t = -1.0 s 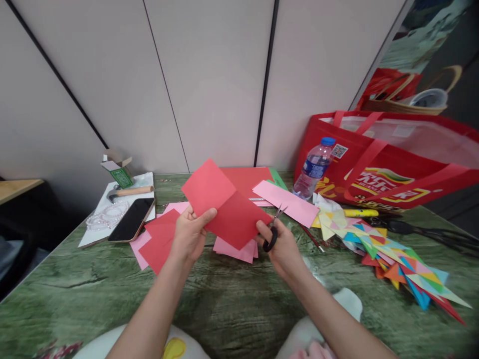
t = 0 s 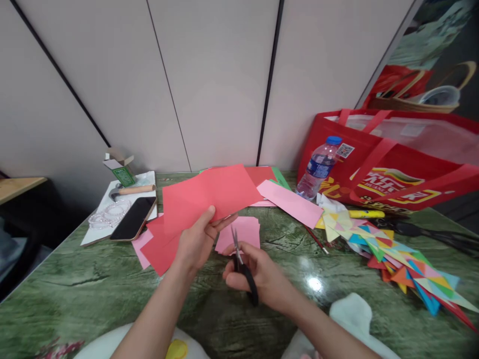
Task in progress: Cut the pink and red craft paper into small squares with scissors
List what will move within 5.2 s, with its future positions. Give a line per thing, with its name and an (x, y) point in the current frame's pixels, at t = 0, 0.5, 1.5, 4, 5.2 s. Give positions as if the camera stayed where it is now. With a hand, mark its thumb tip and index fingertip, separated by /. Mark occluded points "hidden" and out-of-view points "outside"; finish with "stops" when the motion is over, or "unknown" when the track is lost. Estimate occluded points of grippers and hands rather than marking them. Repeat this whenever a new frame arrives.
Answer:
black-handled scissors: (242, 266) (248, 259) (248, 261) (252, 259) (254, 258)
creased red paper sheet: (212, 197) (224, 207) (226, 210) (234, 212) (236, 213)
left hand: (217, 207)/(218, 196) (228, 216)/(229, 214) (229, 225)/(226, 216) (235, 224)/(233, 221) (237, 226)/(238, 229)
right hand: (226, 278)/(230, 257) (229, 270)/(234, 258) (230, 276)/(235, 256) (229, 268)/(237, 251) (230, 267)/(236, 253)

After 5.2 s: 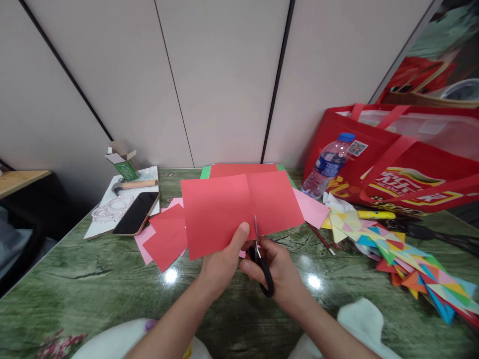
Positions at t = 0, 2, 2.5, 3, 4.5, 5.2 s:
black-handled scissors: (260, 258) (262, 256) (262, 255) (273, 254) (255, 261) (258, 258)
creased red paper sheet: (242, 211) hidden (245, 213) (192, 189) (209, 192) (223, 202)
right hand: (236, 267)/(241, 253) (237, 258)/(245, 255) (240, 255)/(246, 258) (251, 253)/(255, 244) (238, 272)/(234, 253) (240, 268)/(238, 253)

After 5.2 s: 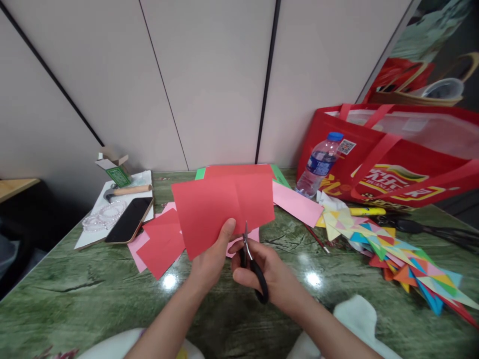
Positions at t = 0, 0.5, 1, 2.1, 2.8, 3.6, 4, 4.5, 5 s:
creased red paper sheet: (216, 206) (226, 213) (226, 212) (226, 211) (229, 214) (231, 213) (233, 214) (242, 217) (242, 217)
right hand: (232, 274)/(231, 257) (232, 286)/(233, 256) (230, 284)/(232, 256) (230, 275)/(233, 261) (228, 275)/(235, 254) (230, 271)/(236, 251) (229, 268)/(239, 258) (233, 269)/(238, 252) (233, 266)/(243, 253)

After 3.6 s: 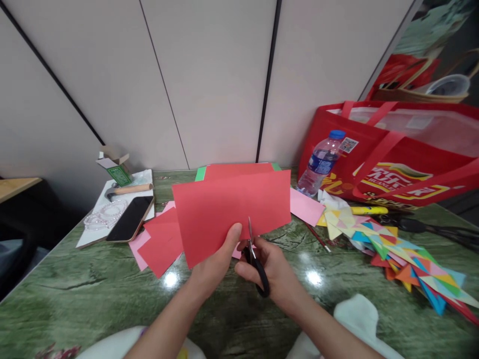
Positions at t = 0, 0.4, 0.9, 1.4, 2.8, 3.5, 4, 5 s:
black-handled scissors: (254, 259) (255, 258) (258, 257) (259, 257) (260, 254) (260, 252) (261, 252) (256, 253)
creased red paper sheet: (232, 212) (233, 213) (242, 216) (243, 216) (249, 214) (253, 211) (255, 212) (246, 210)
left hand: (235, 223)/(233, 222) (235, 223)/(233, 226) (242, 227)/(239, 224) (240, 228)/(238, 226) (242, 229)/(251, 238) (246, 226)/(252, 244) (245, 227)/(254, 248) (237, 222)/(248, 230)
right hand: (231, 269)/(237, 250) (230, 267)/(239, 257) (234, 268)/(239, 251) (234, 265)/(243, 252) (239, 254)/(244, 257) (238, 254)/(244, 255) (242, 252)/(250, 264) (237, 254)/(244, 263)

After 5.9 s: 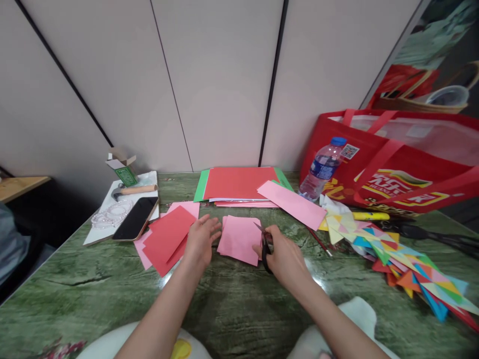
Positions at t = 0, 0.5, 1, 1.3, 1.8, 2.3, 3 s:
black-handled scissors: (265, 245) (266, 243) (268, 241) (271, 239) (279, 233) (285, 238) (298, 226)
creased pink paper sheet: (239, 238) (243, 232) (245, 234) (245, 235) (244, 237) (240, 215) (257, 206)
left hand: (216, 219)/(211, 215) (224, 221)/(220, 215) (234, 222)/(221, 214) (234, 222)/(224, 215) (222, 218)/(219, 212) (242, 221)/(242, 211) (221, 222)/(244, 203)
right hand: (260, 247)/(263, 237) (259, 245)/(261, 236) (262, 241)/(264, 236) (262, 238)/(265, 230) (262, 228)/(272, 227) (264, 231)/(275, 226) (279, 219)/(294, 218)

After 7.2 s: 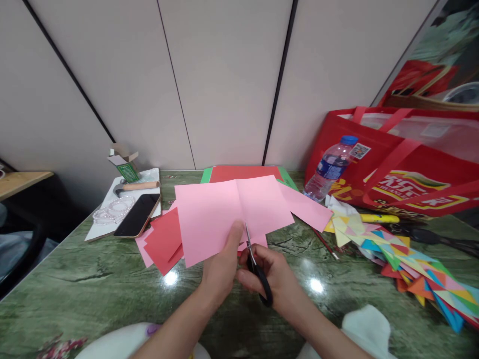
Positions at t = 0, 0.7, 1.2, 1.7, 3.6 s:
black-handled scissors: (256, 267) (257, 266) (258, 265) (250, 275) (253, 270)
creased pink paper sheet: hidden (238, 218) (222, 210) (205, 201) (218, 203)
right hand: (231, 280)/(243, 269) (232, 277)/(245, 259) (231, 274)/(244, 261) (232, 297)/(234, 278) (234, 291)/(233, 268)

